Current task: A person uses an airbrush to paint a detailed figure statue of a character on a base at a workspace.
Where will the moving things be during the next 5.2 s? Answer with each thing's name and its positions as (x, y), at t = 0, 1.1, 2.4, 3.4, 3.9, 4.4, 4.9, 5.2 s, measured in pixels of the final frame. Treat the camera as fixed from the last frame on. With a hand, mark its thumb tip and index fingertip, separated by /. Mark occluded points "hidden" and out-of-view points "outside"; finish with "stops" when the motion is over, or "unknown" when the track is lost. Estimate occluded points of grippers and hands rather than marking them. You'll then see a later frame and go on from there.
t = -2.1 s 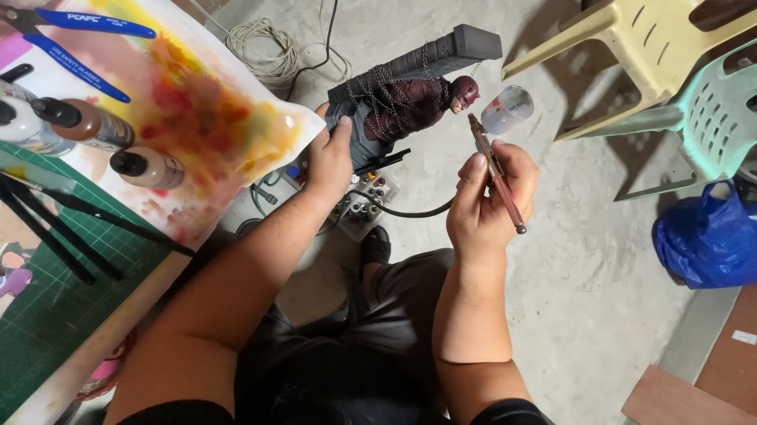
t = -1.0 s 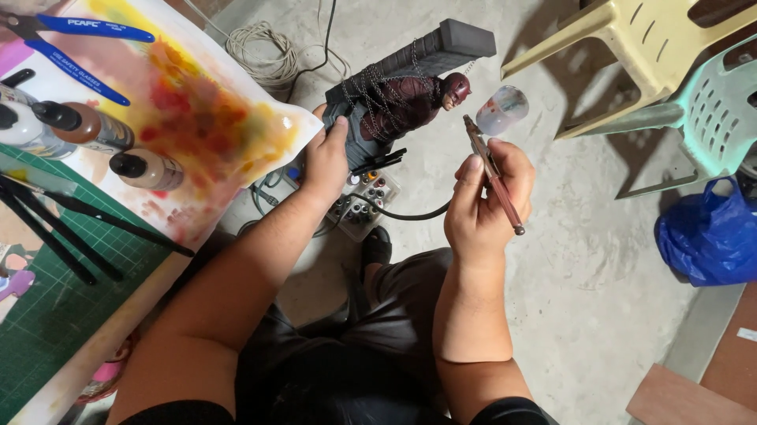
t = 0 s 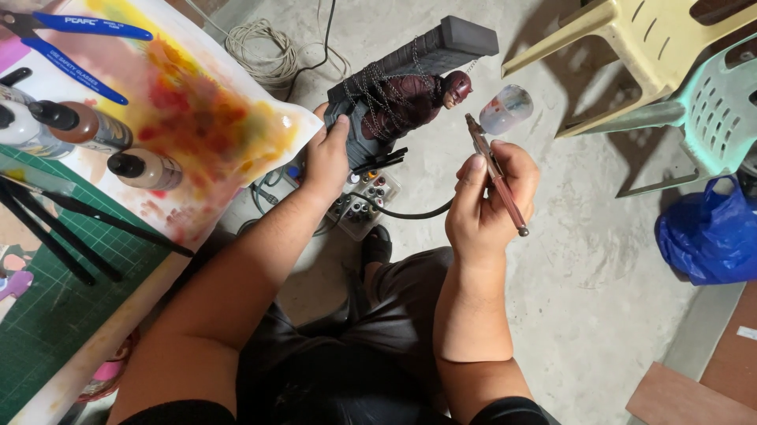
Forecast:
red masked figure statue on dark base: (400, 94) (402, 97) (416, 118) stops
red-handled airbrush with clear paint cup: (492, 169) (491, 172) (485, 195) (474, 191) (479, 190) (481, 194) (482, 194) (489, 195)
left hand: (335, 120)/(329, 106) (339, 122)/(339, 110) (370, 137)/(377, 132) (374, 143)/(379, 135) stops
right hand: (485, 158)/(495, 149) (485, 163)/(493, 153) (477, 184)/(489, 173) (466, 179)/(478, 171) (470, 178)/(482, 169) (473, 182)/(484, 172) (472, 181)/(484, 172) (479, 183)/(495, 170)

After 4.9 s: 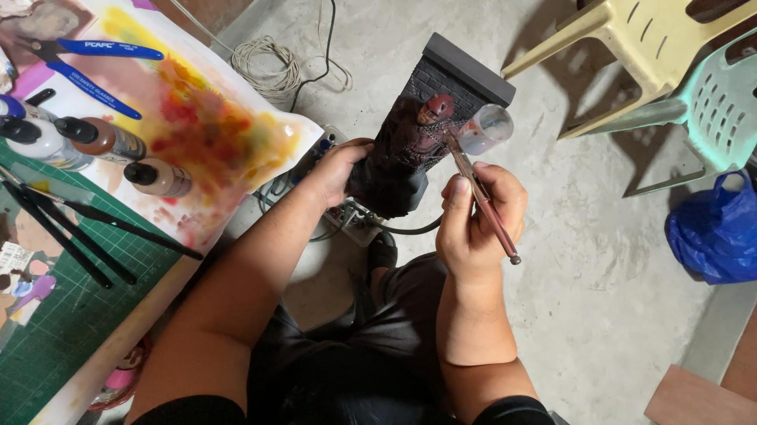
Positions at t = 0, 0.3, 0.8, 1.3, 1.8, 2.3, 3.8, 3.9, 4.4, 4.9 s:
red-handled airbrush with clear paint cup: (477, 191) (484, 191) (483, 190) (484, 189) (485, 199) (471, 203) (473, 188) (476, 187) (472, 192) (495, 196)
right hand: (467, 179)/(478, 170) (473, 180)/(488, 167) (473, 178)/(484, 170) (476, 177)/(487, 168) (476, 191)/(491, 175) (461, 189)/(474, 175) (462, 176)/(474, 165) (464, 176)/(476, 164) (459, 179)/(473, 170) (485, 187)/(500, 171)

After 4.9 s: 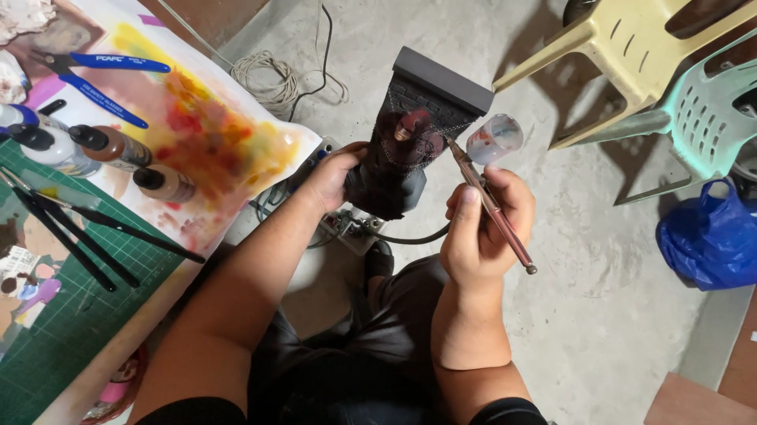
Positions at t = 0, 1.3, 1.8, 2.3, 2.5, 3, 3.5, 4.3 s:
red masked figure statue on dark base: (406, 135) (392, 119) stops
red-handled airbrush with clear paint cup: (485, 197) (484, 203) (481, 200) (489, 211) (488, 220) (483, 219) (485, 215) (492, 211)
left hand: (370, 151)/(377, 143) (330, 133)/(325, 118) (333, 132)/(325, 115) (334, 126)/(328, 107) (335, 121)/(327, 100) (336, 121)/(329, 100) (338, 123)/(332, 102) (334, 129)/(326, 111)
right hand: (475, 189)/(489, 174) (475, 189)/(480, 181) (472, 189)/(480, 181) (480, 200)/(489, 184) (477, 207)/(485, 193) (472, 206)/(481, 197) (473, 203)/(482, 194) (483, 199)/(496, 184)

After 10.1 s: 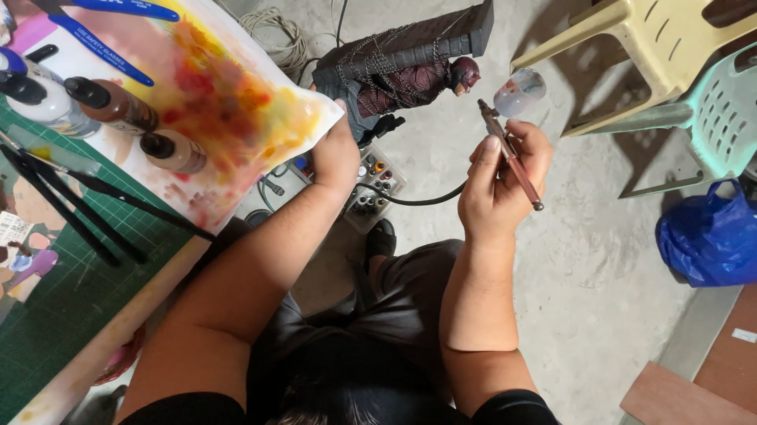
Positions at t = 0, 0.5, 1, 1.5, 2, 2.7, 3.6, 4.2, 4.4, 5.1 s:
red masked figure statue on dark base: (400, 70) (401, 71) (401, 72) (400, 74) (414, 83) (418, 85) stops
red-handled airbrush with clear paint cup: (507, 150) (509, 150) (508, 150) (513, 152) (529, 182) (527, 177) stops
left hand: (334, 99)/(324, 92) (335, 101)/(324, 93) (335, 101)/(328, 95) (339, 101)/(330, 95) (351, 111)/(349, 98) (360, 111)/(360, 98) stops
right hand: (499, 141)/(508, 129) (502, 140)/(510, 131) (500, 140)/(509, 132) (506, 141)/(518, 131) (521, 171)/(534, 156) (519, 163)/(533, 156) stops

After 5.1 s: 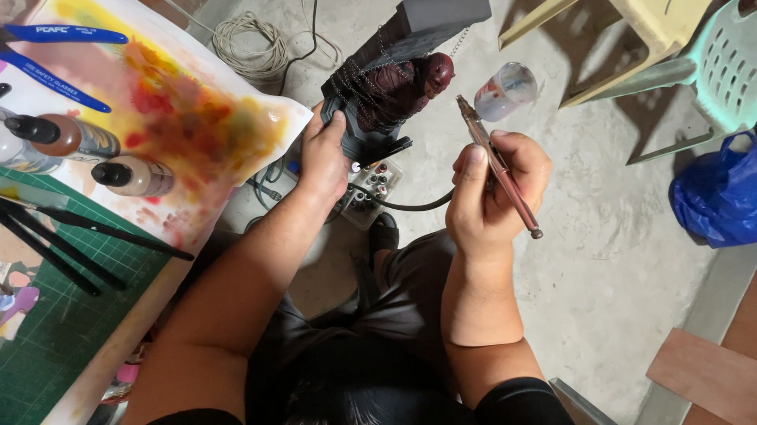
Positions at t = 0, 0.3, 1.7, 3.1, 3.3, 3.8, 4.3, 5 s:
red masked figure statue on dark base: (393, 80) (393, 81) (390, 80) (375, 64) (373, 56) (350, 41) (377, 52) (377, 69)
red-handled airbrush with clear paint cup: (493, 159) (490, 160) (481, 159) (539, 138) (550, 131) (547, 131) (544, 131) (555, 139)
left hand: (335, 109)/(335, 96) (336, 110)/(336, 98) (334, 111)/(335, 98) (335, 103)/(343, 101) (335, 103)/(343, 102) (329, 94)/(331, 88) (360, 90)/(369, 89) (360, 122)/(371, 121)
right hand: (483, 149)/(495, 141) (478, 150)/(492, 144) (473, 148)/(485, 141) (533, 125)/(550, 113) (546, 119)/(563, 107) (544, 118)/(558, 107) (539, 120)/(556, 106) (549, 124)/(568, 111)

